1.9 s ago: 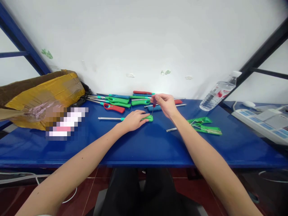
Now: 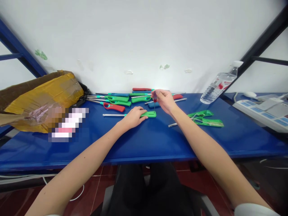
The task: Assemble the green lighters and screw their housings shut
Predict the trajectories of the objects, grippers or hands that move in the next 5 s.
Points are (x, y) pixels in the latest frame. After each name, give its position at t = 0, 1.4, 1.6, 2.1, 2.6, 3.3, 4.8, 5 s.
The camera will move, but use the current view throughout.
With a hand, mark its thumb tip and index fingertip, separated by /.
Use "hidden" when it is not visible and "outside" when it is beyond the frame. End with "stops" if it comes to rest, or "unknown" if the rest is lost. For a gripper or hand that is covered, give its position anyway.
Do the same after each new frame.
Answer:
right hand: (156, 90)/(153, 94) (158, 90)/(159, 92) (161, 84)/(158, 91) (163, 85)/(158, 90) (156, 89)/(157, 92) (159, 88)/(156, 93) (161, 93)/(160, 95) (158, 95)/(162, 95)

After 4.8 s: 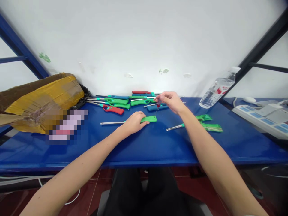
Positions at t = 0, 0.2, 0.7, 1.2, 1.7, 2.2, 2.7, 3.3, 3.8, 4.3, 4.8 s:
assembled green lighter: (146, 120) (146, 120) (146, 120) (146, 120) (141, 120) (141, 120) (146, 119) (142, 114) (142, 116) (141, 115) (139, 112)
small screwdriver: (158, 106) (158, 106) (158, 103) (156, 106) (155, 106) (156, 105) (160, 99) (152, 103) (148, 112) (149, 113) (151, 114)
left hand: (149, 122)/(147, 120) (149, 122)/(147, 119) (149, 122)/(147, 120) (148, 122)/(146, 120) (120, 99)/(109, 91) (108, 102)/(94, 99) (150, 127)/(150, 117) (143, 118)/(141, 113) (144, 119)/(143, 117) (143, 118)/(142, 115) (139, 115)/(138, 113)
right hand: (160, 97)/(159, 99) (156, 98)/(161, 99) (160, 90)/(157, 97) (152, 97)/(156, 98) (152, 97)/(154, 98) (152, 96)/(154, 98) (161, 87)/(159, 90) (152, 102)/(154, 103) (155, 119)/(152, 116) (147, 117)/(144, 115) (149, 111)/(145, 103)

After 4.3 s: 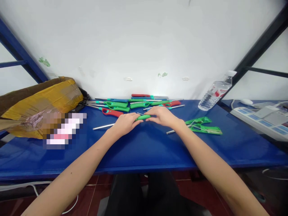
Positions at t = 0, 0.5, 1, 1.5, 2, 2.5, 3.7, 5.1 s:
assembled green lighter: (140, 118) (139, 115) (140, 115) (138, 117) (139, 115) (148, 115) (142, 116) (142, 118)
left hand: (142, 121)/(142, 118) (139, 119)/(138, 117) (139, 120)/(136, 117) (140, 121)/(138, 114) (136, 115)/(137, 109) (141, 114)/(139, 121) (151, 129)/(144, 135) (156, 135)/(148, 140)
right hand: (146, 120)/(144, 118) (149, 114)/(144, 106) (149, 116)/(145, 113) (146, 118)/(141, 115) (147, 123)/(141, 120) (146, 114)/(147, 117) (141, 119)/(147, 125) (143, 115)/(141, 122)

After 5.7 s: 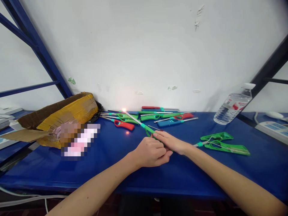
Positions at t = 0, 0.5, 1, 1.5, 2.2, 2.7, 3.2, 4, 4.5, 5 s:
assembled green lighter: (149, 130) (151, 132) (164, 123) (163, 126) (127, 114) stops
red lighter: (124, 125) (124, 125) (124, 125) (124, 125) (124, 125) (124, 125) (124, 125) (120, 130) (119, 130) (118, 129)
left hand: (170, 151)/(162, 155) (171, 152)/(162, 156) (156, 132)/(151, 139) (165, 137)/(163, 131) (131, 112)/(127, 115) (126, 117)/(126, 116) (129, 117)/(130, 116) (135, 123)/(131, 117) (138, 126)/(129, 119) (136, 126)/(127, 118)
right hand: (152, 133)/(154, 140) (154, 136)/(154, 141) (164, 118)/(163, 124) (162, 121)/(159, 120) (153, 138)/(149, 134) (153, 140)/(149, 136) (153, 139)/(150, 138) (175, 124)/(173, 120) (172, 126)/(172, 120) (196, 120)/(186, 118)

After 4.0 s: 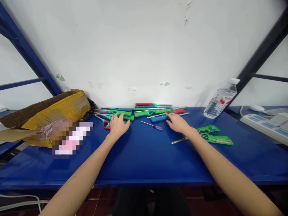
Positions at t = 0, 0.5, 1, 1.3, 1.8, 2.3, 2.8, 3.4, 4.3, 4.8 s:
small screwdriver: (153, 125) (153, 125) (153, 125) (153, 125) (153, 125) (153, 125) (151, 125) (148, 124) (174, 124) (179, 126)
lighter mechanism with metal nozzle and wires: (201, 136) (201, 136) (201, 136) (194, 137) (186, 142) (142, 145) (141, 136) (146, 137) (139, 131) (141, 131)
green housing half: (218, 140) (218, 140) (218, 140) (208, 138) (214, 147) (169, 146) (157, 139) (159, 139) (151, 132) (148, 132)
green housing half: (209, 129) (209, 129) (209, 129) (209, 129) (201, 133) (163, 133) (148, 131) stops
left hand: (129, 120)/(125, 115) (132, 123)/(122, 116) (130, 123)/(120, 116) (135, 121)/(128, 114) (143, 126)/(141, 120) (135, 120)/(136, 119) (141, 126)/(140, 122) (149, 142)/(153, 139) (143, 135)/(145, 128) (144, 135)/(146, 125)
right hand: (167, 120)/(166, 116) (164, 122)/(164, 116) (185, 115)/(177, 114) (190, 140)/(184, 129) (181, 146)/(174, 135) (138, 147)/(136, 137) (152, 123)/(147, 121) (156, 121)/(154, 123) (176, 125)/(175, 124) (151, 133)/(149, 127)

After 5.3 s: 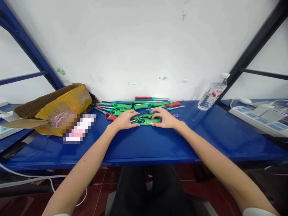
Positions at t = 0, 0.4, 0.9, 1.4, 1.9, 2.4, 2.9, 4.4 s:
green housing half: (148, 122) (145, 123) (146, 123) (146, 124) (148, 126) (148, 126) (147, 126) (148, 109)
left hand: (140, 125)/(141, 114) (138, 125)/(139, 118) (138, 126)/(138, 121) (135, 126)/(134, 124) (133, 124)/(133, 124) (139, 122)/(140, 117) (141, 121)/(143, 120) (138, 122)/(142, 119)
right hand: (152, 125)/(152, 121) (149, 126)/(150, 124) (152, 126)/(152, 123) (155, 126)/(156, 124) (155, 123)/(154, 123) (152, 123)/(151, 122) (154, 130)/(156, 131) (157, 120)/(154, 118)

